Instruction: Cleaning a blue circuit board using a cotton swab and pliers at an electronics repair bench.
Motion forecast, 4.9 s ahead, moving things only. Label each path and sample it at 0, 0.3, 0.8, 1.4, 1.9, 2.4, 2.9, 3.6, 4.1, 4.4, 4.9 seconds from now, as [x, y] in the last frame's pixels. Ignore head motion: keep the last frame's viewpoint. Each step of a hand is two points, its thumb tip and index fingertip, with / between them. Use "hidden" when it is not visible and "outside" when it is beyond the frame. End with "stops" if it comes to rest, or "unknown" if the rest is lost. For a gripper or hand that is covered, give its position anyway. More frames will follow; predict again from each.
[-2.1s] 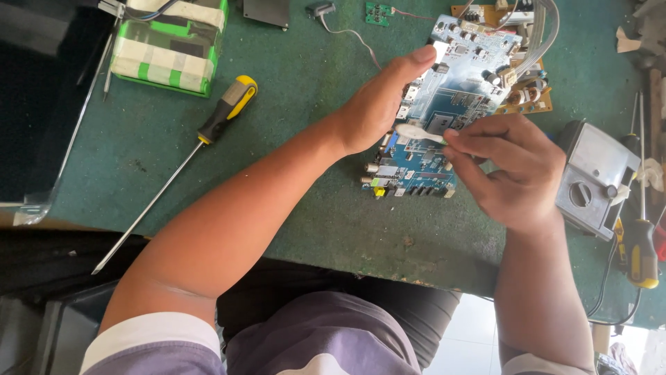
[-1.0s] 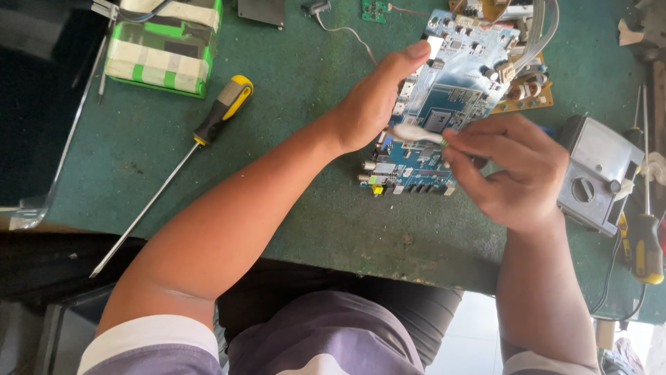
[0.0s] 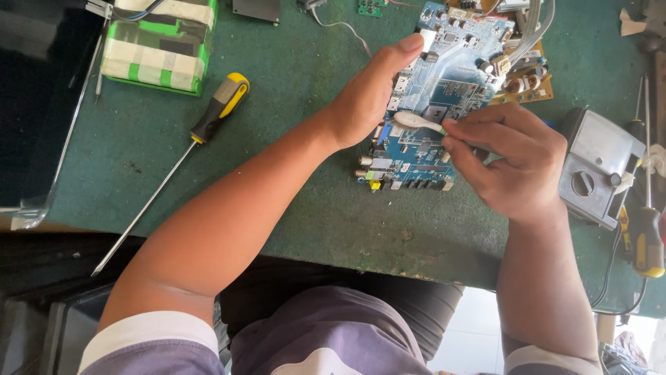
white and green toothbrush: [438, 127] [435, 132] [432, 135] [432, 137] [434, 138] [437, 130] [430, 141] [437, 128] [441, 126] [434, 131] [449, 111]
right hand: [442, 136]/[450, 133] [441, 137]/[449, 133] [438, 140]/[448, 136] [434, 148]/[441, 140] [439, 144]/[445, 137] [443, 137]/[450, 135] [439, 145]/[443, 135] [442, 133]/[451, 131] [448, 127]/[455, 125] [441, 133]/[449, 132] [463, 118]/[465, 110]

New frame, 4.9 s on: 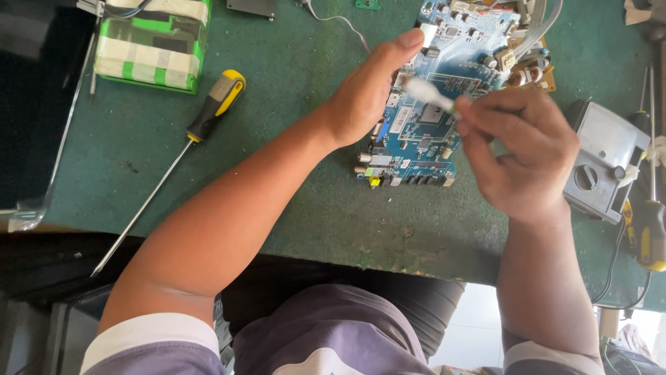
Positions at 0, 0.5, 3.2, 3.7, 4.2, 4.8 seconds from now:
blue circuit board: [436, 95] [434, 94] hidden [410, 100] [425, 95] [423, 108]
white and green toothbrush: [450, 105] [451, 101] [461, 118] [436, 110] [438, 104] [448, 119]
right hand: [464, 113]/[465, 104] [464, 111]/[465, 101] [472, 147]/[461, 117] [461, 127]/[454, 113] stops

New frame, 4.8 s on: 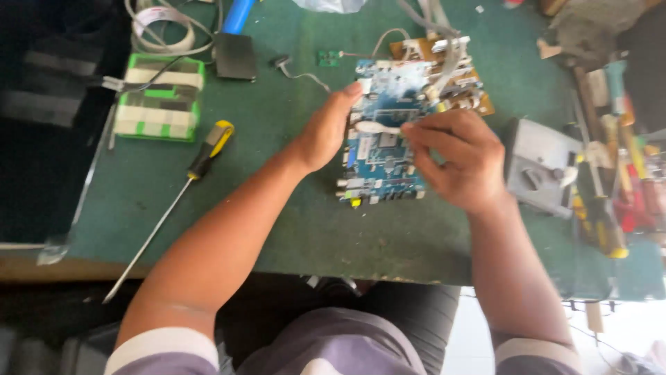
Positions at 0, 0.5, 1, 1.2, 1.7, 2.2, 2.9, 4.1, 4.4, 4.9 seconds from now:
blue circuit board: [389, 130] [388, 134] [387, 138] [397, 118] [398, 118] [396, 123] [401, 126] [379, 122] stops
white and green toothbrush: [396, 130] [400, 125] [402, 120] [403, 118] [412, 117] [401, 122] [411, 129] [446, 102] [445, 106] [451, 107]
left hand: [350, 106]/[359, 83] [336, 232]/[344, 219] [346, 150]/[357, 136] [347, 130]/[360, 113] [373, 74]/[389, 77] [361, 86]/[380, 85] [363, 110]/[372, 86] [339, 98]/[348, 77] [334, 97]/[345, 76] [335, 99]/[341, 74]

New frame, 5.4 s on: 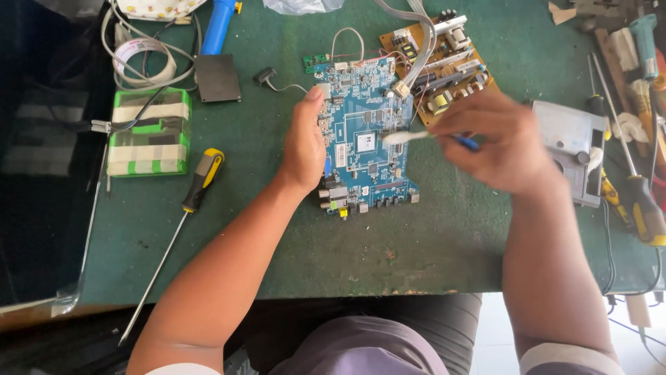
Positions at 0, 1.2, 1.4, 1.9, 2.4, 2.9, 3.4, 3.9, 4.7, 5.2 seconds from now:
white and green toothbrush: [425, 134] [415, 129] [437, 117] [441, 104] [441, 104] [446, 105] [431, 117] [425, 137] [427, 143] [416, 165]
left hand: [323, 121]/[317, 91] [326, 123]/[319, 94] [321, 122]/[317, 93] [311, 118]/[320, 94] [310, 119]/[315, 94] [316, 121]/[313, 93] [315, 121]/[312, 92] [323, 119]/[320, 91] [354, 114]/[357, 102] [355, 115]/[353, 95]
right hand: [442, 131]/[438, 127] [432, 129]/[428, 122] [445, 122]/[443, 115] [454, 107]/[457, 103] [451, 110]/[452, 104] [455, 115]/[454, 104] [443, 122]/[441, 116] [439, 135]/[436, 130] [433, 146]/[430, 138] [428, 165]/[422, 159]

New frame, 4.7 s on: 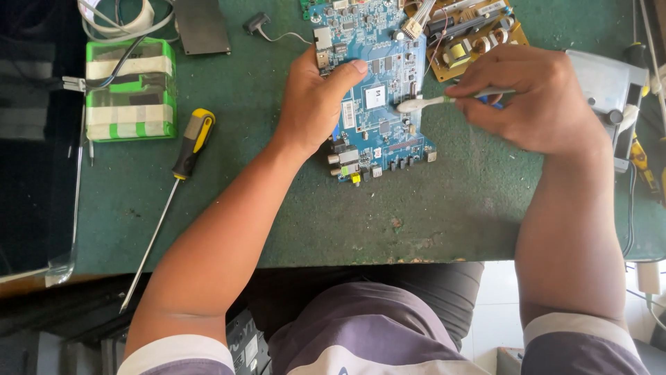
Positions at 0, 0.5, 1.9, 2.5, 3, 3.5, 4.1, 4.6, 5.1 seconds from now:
blue circuit board: [375, 89] [375, 88] [375, 88] [378, 88] [377, 86] [377, 85] [365, 83] [367, 83] [365, 76]
white and green toothbrush: [443, 100] [429, 126] [429, 139] [470, 109] [463, 92] [499, 50] [462, 84] [460, 87] [471, 53]
left hand: [360, 65]/[363, 51] [361, 66]/[358, 42] [361, 69]/[363, 49] [365, 68]/[369, 61] [362, 66]/[365, 57] [363, 68]/[361, 71] [361, 45]/[349, 52] [354, 59]/[360, 31] [356, 40]/[353, 27]
right hand: [450, 104]/[447, 94] [442, 126]/[435, 119] [446, 138]/[438, 130] [482, 109]/[479, 100] [467, 101]/[467, 89] [486, 62]/[489, 42] [411, 93]/[422, 76] [410, 87]/[422, 78] [466, 55]/[453, 57]

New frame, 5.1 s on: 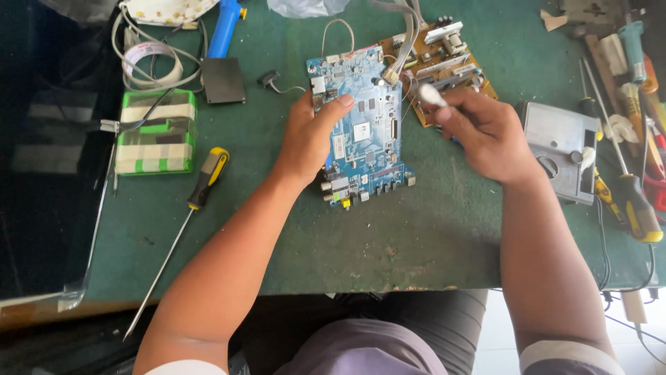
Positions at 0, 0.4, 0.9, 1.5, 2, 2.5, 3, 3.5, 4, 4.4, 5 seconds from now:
blue circuit board: [360, 124] [363, 127] [368, 123] [364, 130] [382, 154] [387, 158] [384, 153] [384, 154] [371, 161] stops
white and green toothbrush: [445, 106] [433, 119] [436, 116] [428, 129] [442, 93] [420, 102] [404, 113] [425, 103] [433, 100] [440, 94] [431, 95]
left hand: [352, 97]/[349, 86] [354, 95]/[356, 90] [349, 87]/[364, 87] [320, 87]/[327, 72] [341, 98]/[366, 67] [359, 119]/[376, 68] [360, 134]/[369, 64] [359, 138]/[373, 78] [350, 121]/[368, 78] [355, 122]/[376, 83] [357, 125]/[377, 83]
right hand: [441, 108]/[431, 109] [410, 136]/[414, 121] [405, 134]/[415, 130] [402, 144]/[415, 131] [453, 99]/[454, 88] [428, 110]/[431, 100] [428, 117]/[425, 119] [444, 107]/[444, 109] [449, 99]/[450, 99] [457, 94]/[455, 98] [449, 94]/[445, 98]

